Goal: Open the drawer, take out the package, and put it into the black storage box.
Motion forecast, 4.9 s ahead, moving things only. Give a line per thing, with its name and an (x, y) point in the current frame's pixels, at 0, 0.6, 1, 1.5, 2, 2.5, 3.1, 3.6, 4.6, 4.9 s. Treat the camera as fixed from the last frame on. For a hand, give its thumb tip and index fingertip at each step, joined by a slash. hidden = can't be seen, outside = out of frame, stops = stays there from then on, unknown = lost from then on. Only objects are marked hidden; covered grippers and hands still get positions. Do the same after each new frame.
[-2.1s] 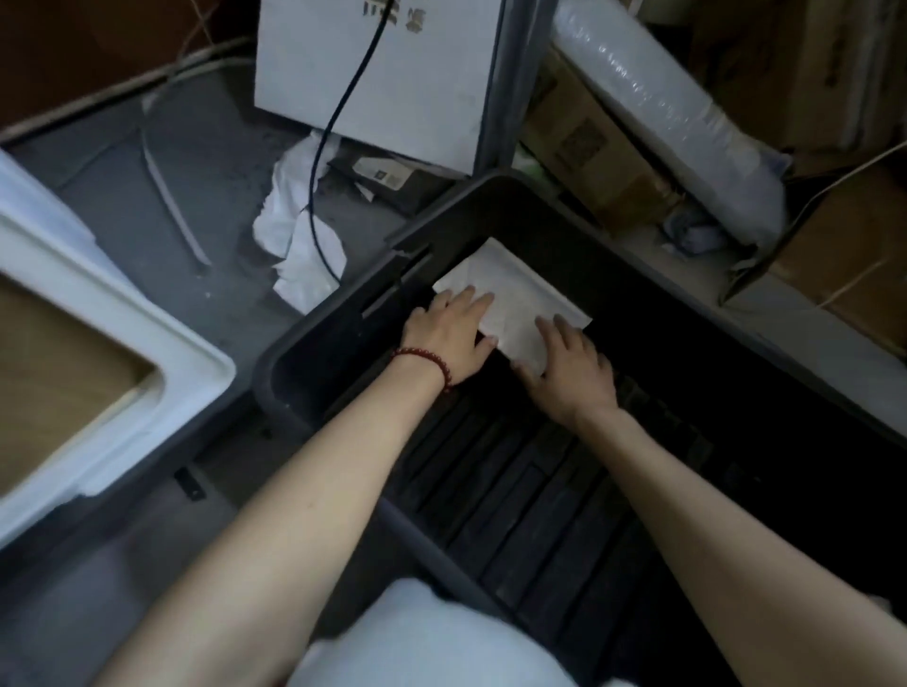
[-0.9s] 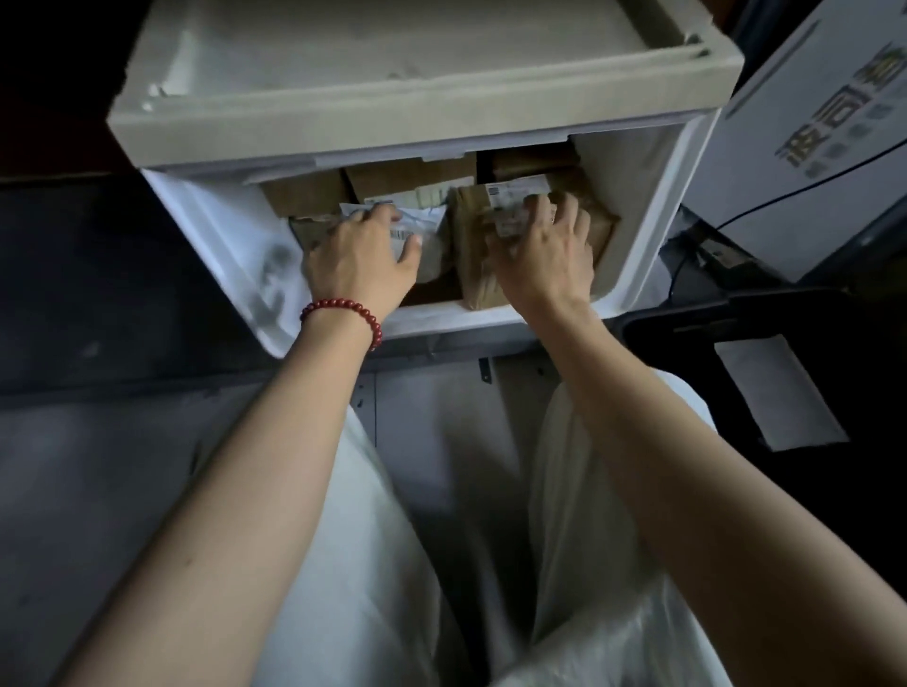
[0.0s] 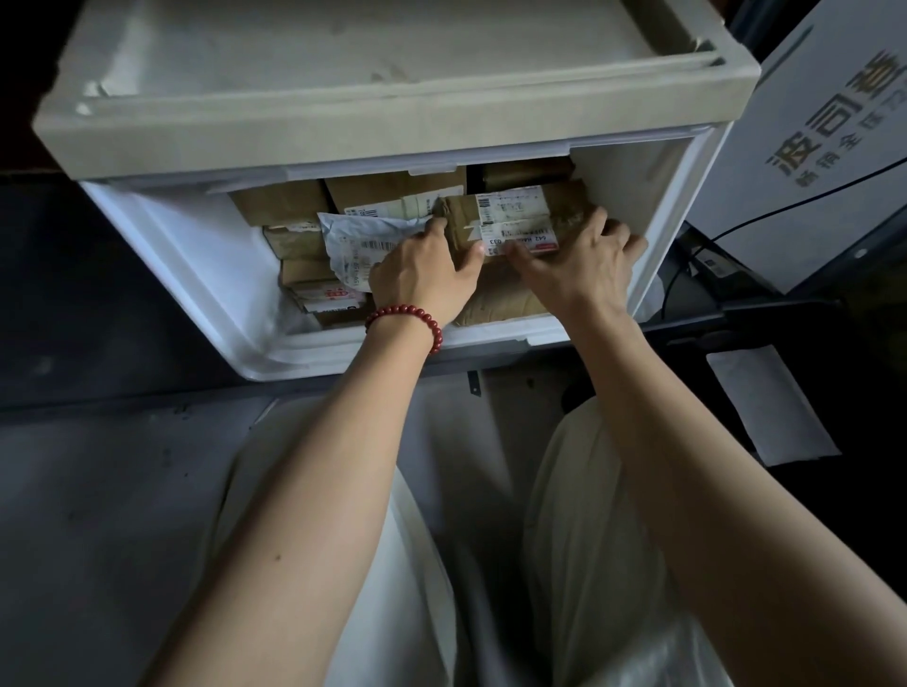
worn cardboard box with red-marked label: (513, 252) (507, 251) (484, 266) (446, 274) (404, 296) (369, 319) (352, 310) (355, 311) (374, 312) (387, 315)
left hand: (478, 234)/(442, 218) (465, 231)/(424, 222) (441, 264)/(389, 224) (410, 294)/(325, 247) (347, 302)/(252, 207) (307, 326)/(216, 274) (284, 329)/(189, 275) (249, 309)/(234, 277) (311, 321)/(249, 272) (339, 324)/(253, 240)
right hand: (511, 233)/(596, 211) (493, 257)/(579, 229) (501, 288)/(576, 256) (486, 295)/(557, 233) (450, 290)/(507, 220) (406, 301)/(482, 258) (403, 301)/(466, 262) (437, 270)/(472, 271) (445, 269)/(472, 270) (439, 275)/(482, 228)

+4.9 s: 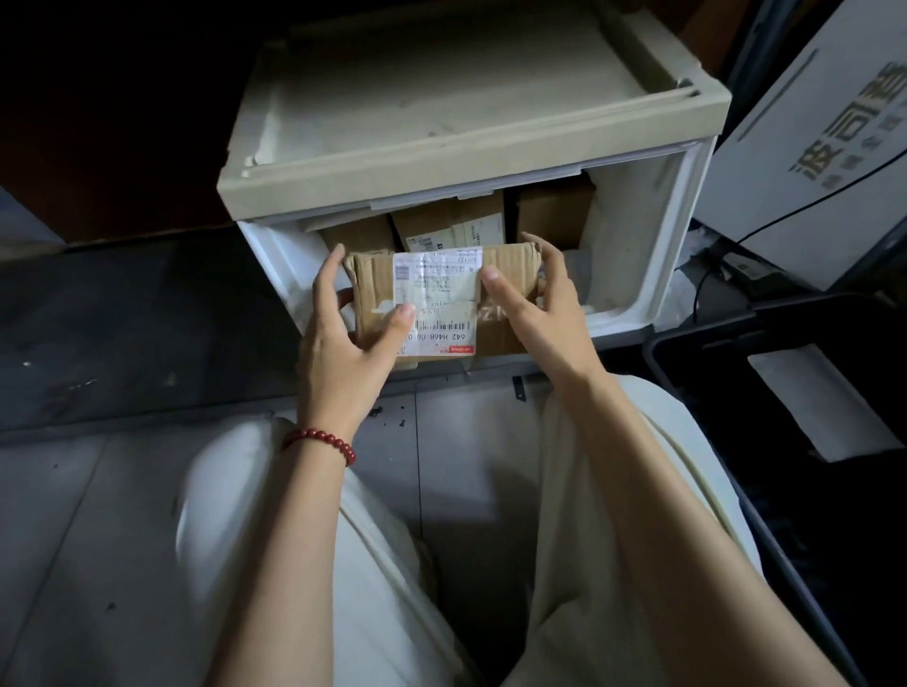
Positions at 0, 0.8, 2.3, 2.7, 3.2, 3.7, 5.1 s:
worn cardboard box with red-marked label: (444, 303) (848, 374) (705, 413) (705, 413) (705, 413) (705, 413) hidden
taped cardboard box with blue-marked label: (449, 225) (449, 225) (449, 225) (449, 225) (450, 225) (451, 226) (501, 295)
left hand: (410, 307)/(351, 250) (813, 355)/(792, 278) (678, 313)/(654, 304) (458, 275)/(423, 238) (449, 259)/(391, 234) (440, 234)/(355, 228) (476, 294)/(428, 248)
right hand: (482, 268)/(514, 234) (860, 391)/outside (692, 334)/(714, 321) (496, 278)/(550, 236) (456, 267)/(514, 207) (444, 242)/(511, 186) (525, 289)/(558, 223)

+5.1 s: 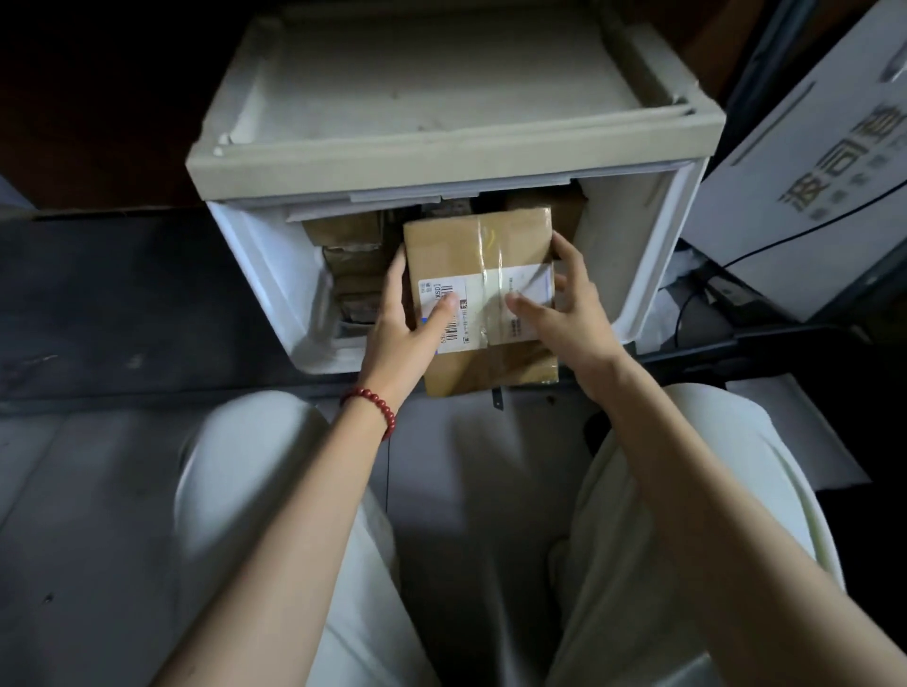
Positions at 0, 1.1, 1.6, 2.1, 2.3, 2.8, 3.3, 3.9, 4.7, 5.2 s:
taped cardboard box with blue-marked label: (482, 300) (414, 321) (386, 338) (415, 329) (425, 335) (425, 329) (417, 332) (423, 312) (423, 349) (446, 316)
left hand: (455, 297)/(409, 245) (409, 340)/(340, 292) (388, 348)/(340, 319) (408, 373)/(350, 312) (412, 379)/(365, 323) (397, 352)/(357, 292) (352, 313)/(358, 293) (400, 343)/(370, 300) (379, 322)/(366, 290) (403, 293)/(353, 229)
right hand: (506, 296)/(545, 230) (489, 293)/(476, 284) (449, 352)/(439, 299) (472, 355)/(483, 287) (470, 357)/(488, 295) (480, 334)/(497, 303) (494, 299)/(472, 305) (506, 299)/(497, 296) (510, 280)/(486, 289) (555, 247)/(509, 252)

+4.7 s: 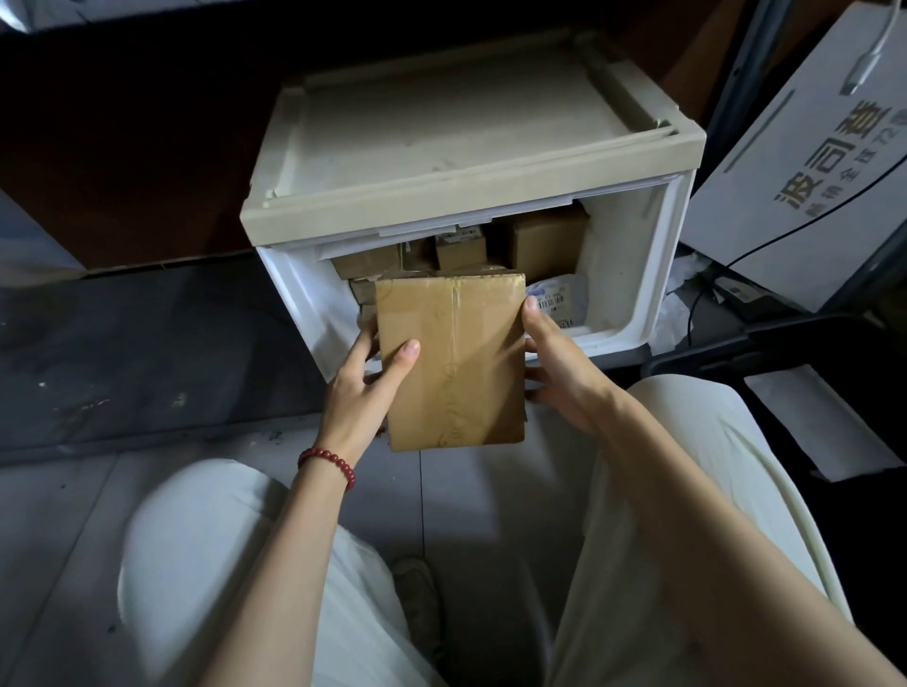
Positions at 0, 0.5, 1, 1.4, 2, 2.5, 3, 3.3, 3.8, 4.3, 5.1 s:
taped cardboard box with blue-marked label: (453, 361) (468, 328) (729, 220) (891, 334) (785, 424) (738, 446) (723, 446) (720, 437) (717, 426) (740, 420) (740, 420)
left hand: (413, 340)/(397, 313) (437, 310)/(387, 260) (760, 167)/(700, 107) outside (837, 384)/(794, 317) (779, 414)/(722, 359) (784, 445)/(754, 382) (765, 430)/(734, 368) (731, 420)/(720, 379) (611, 348)/(597, 333) (507, 307)/(492, 294)
right hand: (526, 294)/(504, 305) (564, 261)/(523, 269) outside/(835, 177) outside (874, 416)/(896, 418) (809, 417)/(822, 403) (786, 436)/(845, 456) (773, 424)/(822, 441) (783, 451)/(819, 444) (678, 400)/(691, 378) (556, 320)/(571, 292)

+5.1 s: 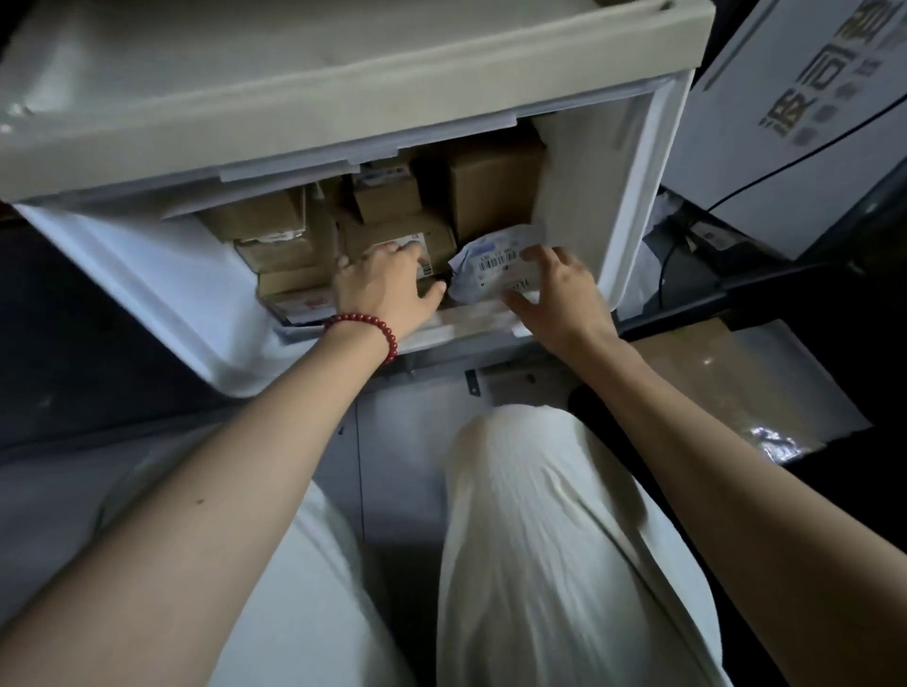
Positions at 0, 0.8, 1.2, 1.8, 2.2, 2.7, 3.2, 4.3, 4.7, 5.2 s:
white mailer bag with handwritten numbers: (496, 265) (482, 262) (400, 275) (368, 325) (376, 313) (386, 303) (351, 316) (394, 319) (414, 310) (542, 294)
left hand: (443, 274)/(424, 256) (464, 225)/(459, 225) (367, 208)/(357, 206) (340, 307)/(278, 251) (387, 360)/(351, 278) (371, 351)/(365, 305) (312, 262)/(292, 315) (358, 289)/(309, 267) (383, 282)/(336, 264) (521, 264)/(478, 233)
right hand: (505, 288)/(524, 250) (506, 235)/(512, 217) (428, 229)/(460, 198) (417, 285)/(428, 275) (436, 292)/(430, 270) (434, 286)/(446, 264) (396, 284)/(405, 303) (431, 274)/(449, 278) (446, 272)/(465, 265) (584, 254)/(595, 252)

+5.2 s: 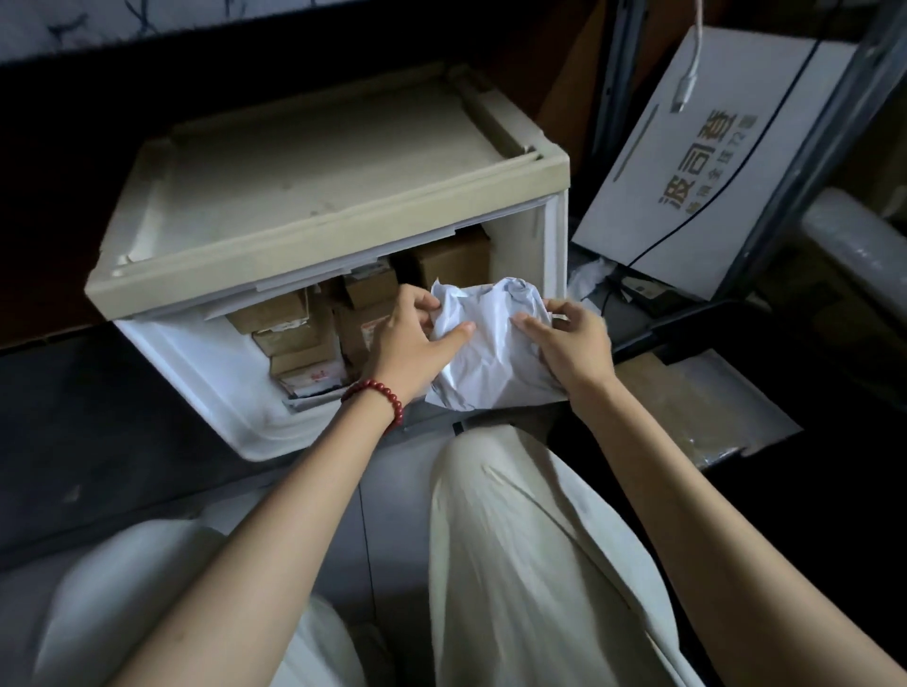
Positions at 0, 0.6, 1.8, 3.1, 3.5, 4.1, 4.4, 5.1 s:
white mailer bag with handwritten numbers: (492, 344) (675, 360) (709, 381) (691, 376) stops
crumpled white mailer bag with barcode: (315, 399) (315, 399) (315, 399) (315, 399) (315, 399) (352, 385) (356, 370) (432, 379)
left hand: (471, 324)/(438, 306) (670, 349)/(649, 303) (709, 371)/(715, 349) (377, 362)/(367, 356) (355, 377)/(338, 363) (333, 384)/(330, 375) (338, 369)/(337, 373) (412, 339)/(412, 346)
right hand: (516, 312)/(527, 310) (705, 356)/(727, 354) (698, 392)/(716, 389) (470, 355)/(483, 334) (398, 366)/(428, 337) (368, 373)/(362, 358) (371, 354)/(374, 350) (454, 346)/(474, 334)

